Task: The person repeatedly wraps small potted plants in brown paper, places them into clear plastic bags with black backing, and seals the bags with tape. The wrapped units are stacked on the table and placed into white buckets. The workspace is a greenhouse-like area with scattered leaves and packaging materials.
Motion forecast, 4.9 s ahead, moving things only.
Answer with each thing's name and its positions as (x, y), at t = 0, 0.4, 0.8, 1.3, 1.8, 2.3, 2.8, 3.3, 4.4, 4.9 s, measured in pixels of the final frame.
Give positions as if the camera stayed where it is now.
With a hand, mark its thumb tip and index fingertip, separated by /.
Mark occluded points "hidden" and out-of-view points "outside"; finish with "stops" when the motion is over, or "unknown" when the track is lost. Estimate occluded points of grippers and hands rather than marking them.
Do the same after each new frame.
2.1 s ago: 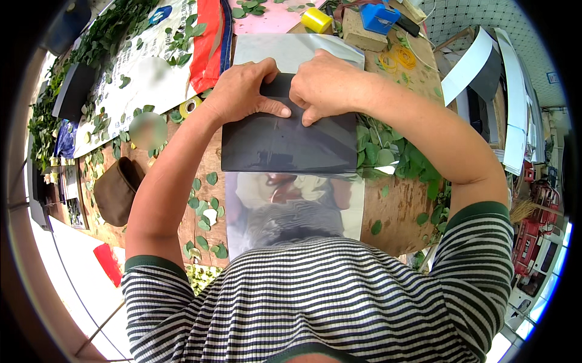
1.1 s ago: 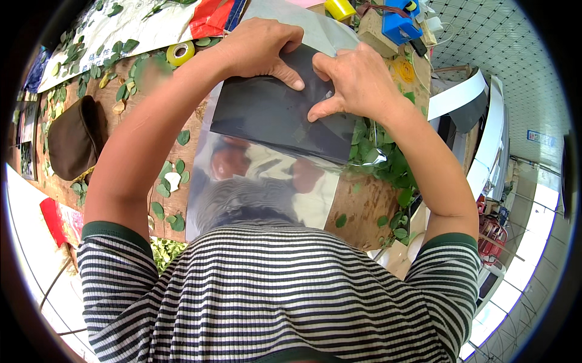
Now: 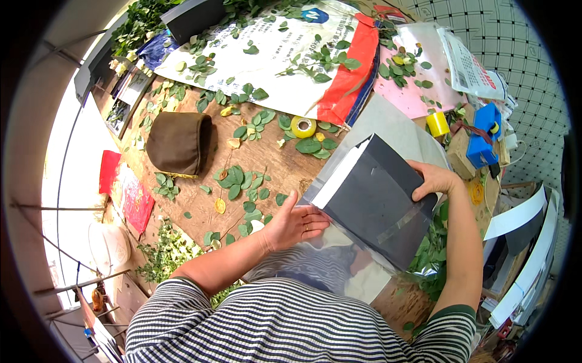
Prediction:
bouquet in black paper and clear plastic: (382, 201) (375, 216) (371, 215) (381, 217) (375, 226) (380, 219) (384, 218) (384, 218) (392, 207) (394, 209)
clear tape strip: (397, 225) (397, 227) (397, 229) (402, 227) (388, 242) (393, 228) stops
clear tape strip: hidden hidden hidden hidden hidden hidden hidden (478, 162) (361, 207) (359, 208)
left hand: (291, 189)/(325, 212) (319, 146)/(347, 176) (401, 134)/(400, 139) (380, 187)/(387, 162) (319, 235)/(377, 186) (321, 232)/(364, 179) (321, 241)/(356, 183) (324, 241)/(360, 182) (330, 218)/(367, 168) (332, 218)/(369, 166)
right hand: (413, 202)/(395, 167) (418, 217)/(397, 171) (407, 216)/(395, 170) (414, 188)/(414, 179) (404, 208)/(406, 207) (441, 238)/(439, 233) (495, 126)/(489, 128) (482, 166)/(479, 168) (352, 241)/(356, 224) (333, 243)/(329, 233)

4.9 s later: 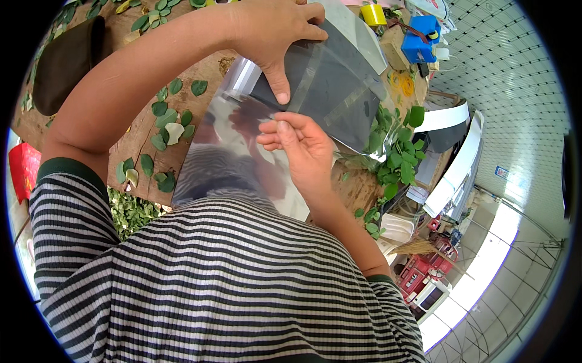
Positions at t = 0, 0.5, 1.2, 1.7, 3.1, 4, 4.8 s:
bouquet in black paper and clear plastic: (327, 91) (303, 90) (259, 105) (259, 105) (334, 69) (382, 48) (357, 122)
clear tape strip: hidden hidden (434, 67) (405, 93) (414, 102) (353, 57) hidden
left hand: (280, 91)/(324, 31) (265, 97)/(319, 24) (368, 25)/outside (409, 57)/(401, 56) (374, 71)/(414, 45) (369, 51)/(373, 42) (353, 75)/(338, 69)
right hand: (281, 124)/(272, 114) (415, 87)/(400, 65) (433, 90)/(429, 82) (416, 131)/(413, 121) (419, 141)/(414, 133) (337, 71)/(341, 81) (438, 46)/(433, 50)

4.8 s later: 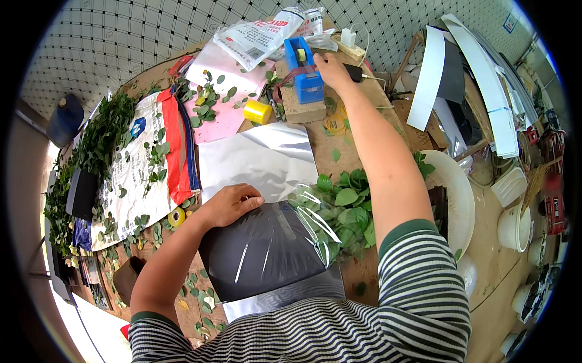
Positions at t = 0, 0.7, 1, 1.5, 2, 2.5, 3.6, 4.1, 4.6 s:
bouquet in black paper and clear plastic: (268, 247) (286, 244) (286, 244) (274, 265) (264, 239) (242, 208) outside (414, 359) (438, 331)
clear tape strip: hidden (322, 122) (334, 204) (304, 252) (291, 189) (286, 195) hidden hidden hidden
left hand: (261, 200)/(258, 199) (310, 82)/(311, 92) (285, 107)/(286, 111) (274, 209)/(264, 186) (253, 193)/(249, 176) (276, 182)/(266, 180) (429, 352)/(425, 343) (404, 353)/(394, 341) (425, 329)/(416, 321)
right hand: (314, 56)/(324, 57) (341, 155)/(336, 147) (357, 241)/(343, 223) (340, 296)/(336, 298) (312, 198)/(302, 198) (291, 213)/(289, 213) outside/(408, 345) (409, 351)/(403, 350) (429, 331)/(430, 330)

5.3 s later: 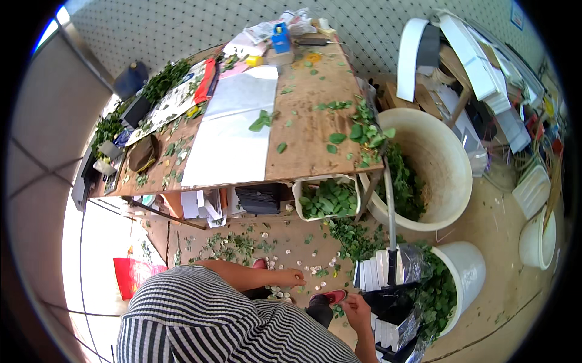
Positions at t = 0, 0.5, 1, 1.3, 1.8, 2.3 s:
left hand: (305, 284)/(302, 283) (201, 226)/(206, 233) (131, 149)/(134, 150) (121, 120)/(126, 123) (129, 112)/(129, 115) (124, 120)/(123, 117)
right hand: (343, 304)/(348, 296) (219, 227)/(224, 216) (171, 170)/(175, 165) (155, 138)/(158, 137) (160, 96)/(167, 100) (160, 80)/(154, 84)

